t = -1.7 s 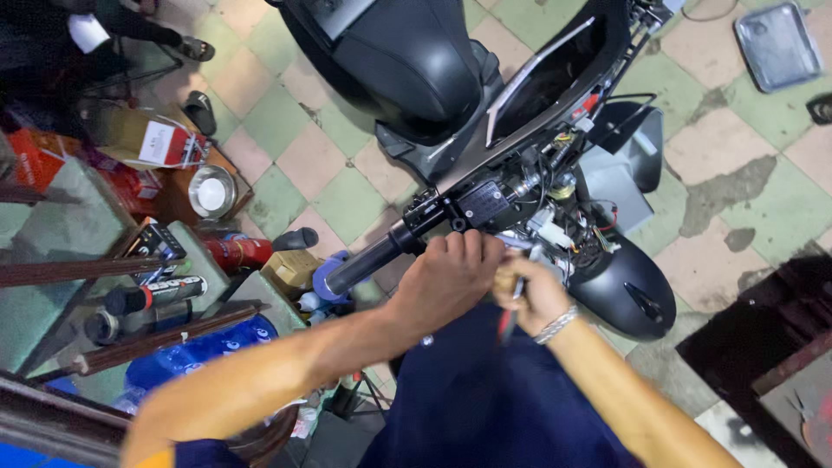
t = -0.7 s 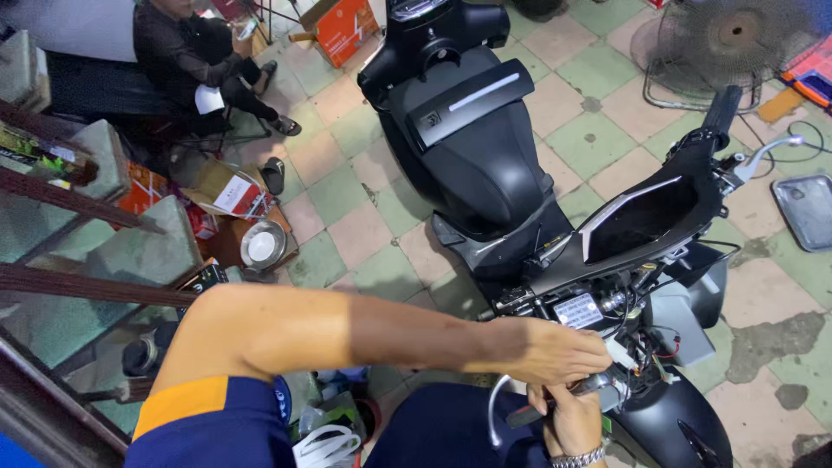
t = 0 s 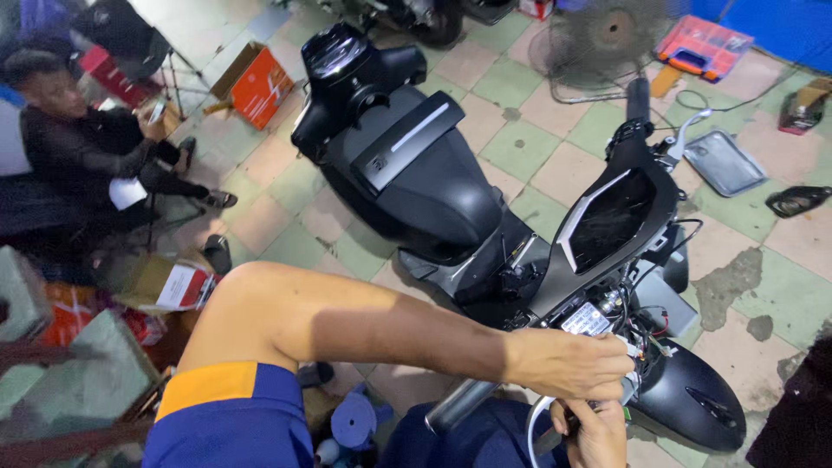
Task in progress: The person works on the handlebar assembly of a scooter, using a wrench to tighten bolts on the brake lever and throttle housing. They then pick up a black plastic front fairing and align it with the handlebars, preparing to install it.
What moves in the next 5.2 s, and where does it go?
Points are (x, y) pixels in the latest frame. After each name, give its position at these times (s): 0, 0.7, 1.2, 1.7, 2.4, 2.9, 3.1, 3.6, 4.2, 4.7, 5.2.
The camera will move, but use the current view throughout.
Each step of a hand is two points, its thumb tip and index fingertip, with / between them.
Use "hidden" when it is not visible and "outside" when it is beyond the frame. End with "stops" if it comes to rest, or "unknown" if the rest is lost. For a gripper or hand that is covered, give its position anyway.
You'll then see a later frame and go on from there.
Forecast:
silver brake lever: (532, 426) (519, 421) (517, 411) (572, 443) outside outside outside (480, 383) (452, 354) (453, 290) (457, 273)
chrome ratchet wrench: (572, 424) (558, 419) (561, 416) (618, 454) outside outside (543, 463) (501, 387) (492, 387) (494, 437) (516, 459)
small metal pivot bolt: hidden hidden (585, 314) (561, 437) outside (498, 356) (492, 339) hidden hidden hidden hidden
left hand: (594, 397)/(595, 372) (571, 390)/(577, 365) (630, 336)/(605, 312) (561, 442)/(556, 428) outside (495, 355)/(497, 356) (493, 335)/(493, 337) (478, 396)/(480, 408) (457, 384)/(460, 389) (457, 305)/(447, 302) (491, 388)/(493, 386)
right hand: (569, 390)/(567, 384) (557, 385)/(558, 376) (546, 387)/(534, 383) (592, 413)/(572, 420) outside (566, 448)/(557, 458) (531, 432)/(528, 442) (498, 367)/(491, 374) (487, 372)/(481, 372) (493, 427)/(487, 428) (495, 414)/(489, 423)

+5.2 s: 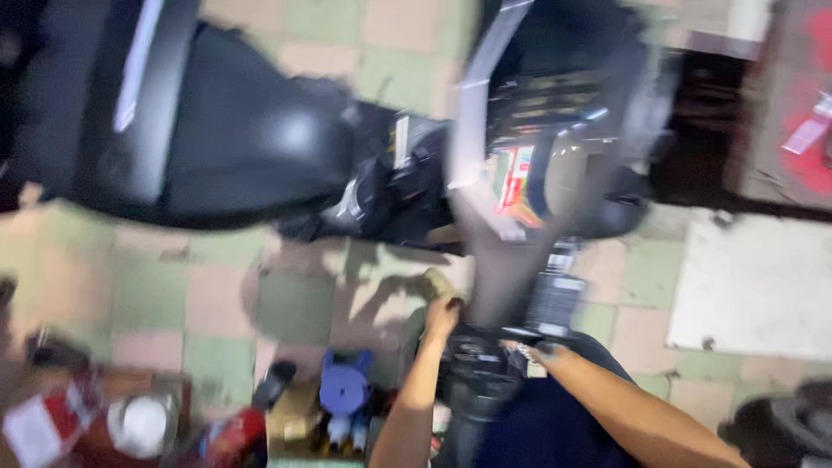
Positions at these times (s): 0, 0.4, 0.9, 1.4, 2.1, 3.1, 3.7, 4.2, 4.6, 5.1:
silver brake lever: (809, 127) (809, 127) (809, 127) (803, 122) (800, 215) (683, 341) (670, 357) (683, 366) (682, 369) (589, 363)
chrome ratchet wrench: (523, 351) (595, 328) (755, 233) (811, 172) outside outside outside outside outside hidden
small metal pivot bolt: hidden (540, 325) (689, 241) hidden hidden hidden hidden hidden hidden hidden
left hand: (461, 295)/(460, 289) (552, 325)/(551, 323) (701, 230)/(692, 225) (772, 170)/(772, 162) (777, 294)/(770, 273) (621, 392)/(608, 364) (648, 429)/(654, 389) (621, 413)/(604, 370) (616, 412)/(597, 369) (466, 340)/(483, 347)
right hand: (480, 320)/(479, 329) (586, 332)/(578, 330) (728, 236)/(740, 226) (771, 201)/(788, 185) (795, 199)/(771, 206) (693, 339)/(668, 348) (677, 352)/(655, 361) (678, 356)/(657, 368) (672, 359)/(653, 372) (588, 357)/(593, 377)

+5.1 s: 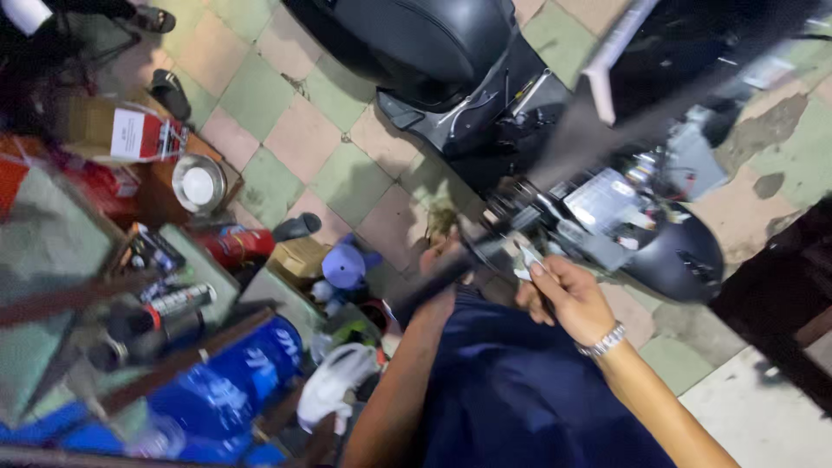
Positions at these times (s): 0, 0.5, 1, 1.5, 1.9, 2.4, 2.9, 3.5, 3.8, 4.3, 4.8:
silver brake lever: (536, 276) (469, 265) (461, 304) (501, 318) (515, 314) (541, 307) (557, 290) (556, 218) (557, 219) (558, 217) (567, 215)
left hand: (454, 232)/(463, 249) (461, 213)/(460, 210) (486, 202)/(492, 190) (491, 197)/(486, 190) (481, 218)/(477, 217) (547, 307)/(548, 300) (518, 242)/(521, 234) (504, 213)/(510, 204) (506, 206)/(510, 195) (505, 202)/(507, 190) (508, 197)/(499, 184)
right hand: (538, 268)/(531, 290) (473, 251)/(461, 257) (466, 298)/(460, 296) (499, 320)/(496, 309) (561, 358)/(538, 344) (556, 284)/(545, 275) (589, 254)/(562, 250) (578, 174)/(569, 168) (570, 174)/(564, 165) stops

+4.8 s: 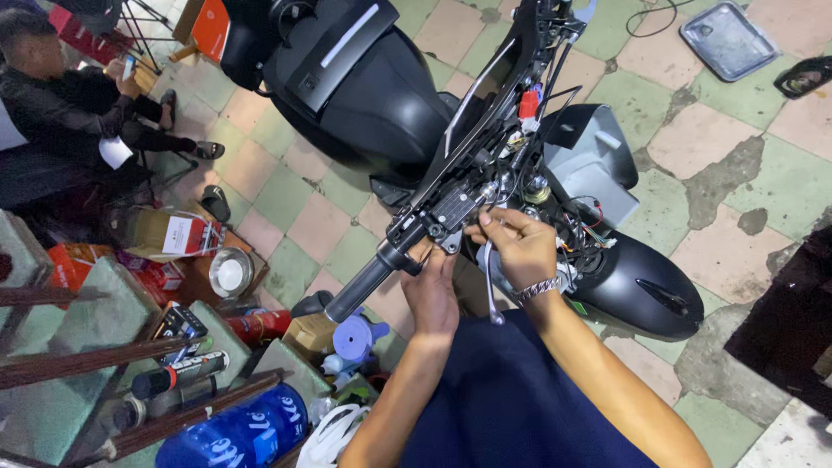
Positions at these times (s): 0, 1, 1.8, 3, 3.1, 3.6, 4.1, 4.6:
silver brake lever: (490, 260) (494, 259) (483, 258) (509, 286) (520, 306) (495, 348) (436, 328) (415, 320)
left hand: (438, 245)/(430, 234) (435, 247)/(444, 235) (421, 240)/(418, 229) (443, 274)/(458, 269) (473, 298)/(471, 283) (466, 306)/(465, 297) (435, 292)/(440, 299) (446, 304)/(451, 317)
right hand: (485, 218)/(480, 214) (486, 215)/(483, 213) (468, 208)/(466, 207) (511, 243)/(496, 228) (512, 269)/(506, 238) (489, 304)/(481, 297) (501, 287)/(501, 284) (478, 287)/(466, 289)

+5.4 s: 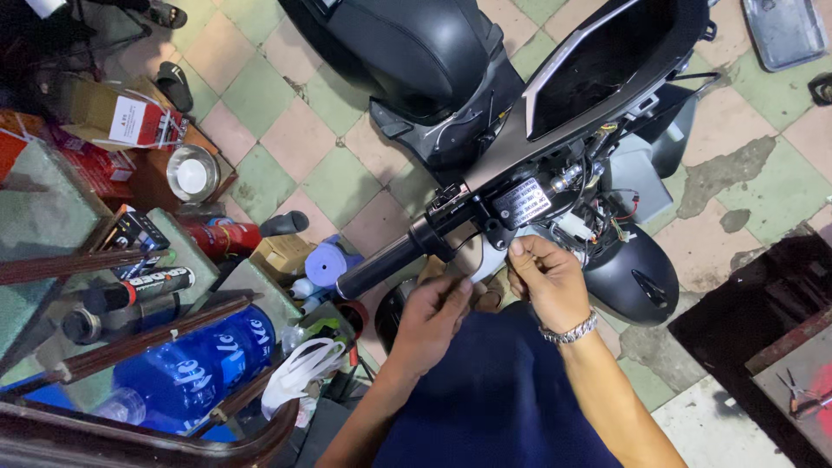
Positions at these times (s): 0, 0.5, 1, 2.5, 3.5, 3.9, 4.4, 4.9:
silver brake lever: (468, 281) (462, 276) (460, 264) (464, 266) (455, 261) stops
left hand: (466, 285)/(478, 297) (454, 278)/(464, 289) (454, 262)/(460, 278) (453, 260)/(463, 281) (447, 257)/(458, 276) stops
right hand: (515, 246)/(508, 263) (515, 240)/(513, 264) (516, 229)/(499, 249) (535, 269)/(538, 267) (499, 263)/(505, 254) (480, 233)/(515, 248) (495, 254)/(505, 259) (496, 252)/(501, 238)

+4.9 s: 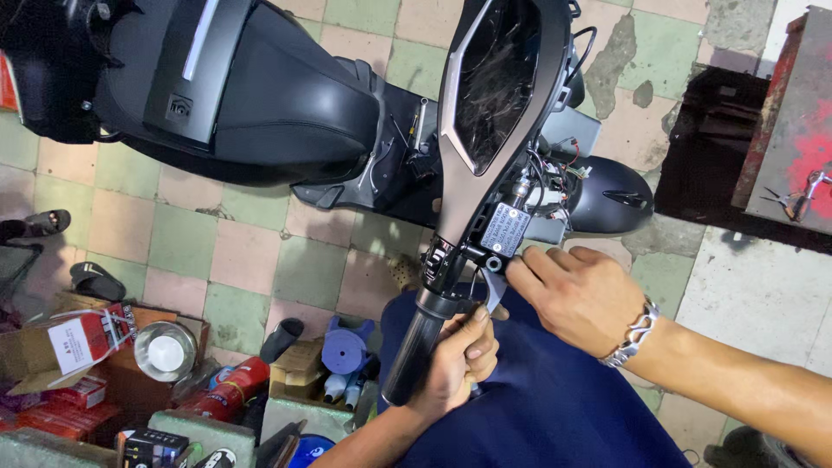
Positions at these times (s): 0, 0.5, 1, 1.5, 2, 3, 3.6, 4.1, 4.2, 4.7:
silver brake lever: (491, 307) (491, 307) (489, 307) (489, 307) (487, 308) (484, 313) (487, 305) (485, 314) (486, 309) (519, 308)
left hand: (482, 309)/(501, 319) (479, 310)/(502, 319) (480, 311)/(500, 321) (479, 311)/(501, 322) (478, 309)/(497, 319) (476, 312)/(480, 336) (478, 305)/(472, 336) (477, 311)/(478, 341) (479, 306)/(472, 343) (492, 295)/(503, 315)
right hand: (528, 287)/(526, 275) (527, 290)/(531, 279) (531, 290)/(531, 278) (534, 294)/(530, 279) (507, 282)/(531, 274) (522, 294)/(525, 282) (518, 282)/(527, 278) (520, 294)/(522, 282) (512, 290)/(520, 274) (560, 292)/(576, 295)

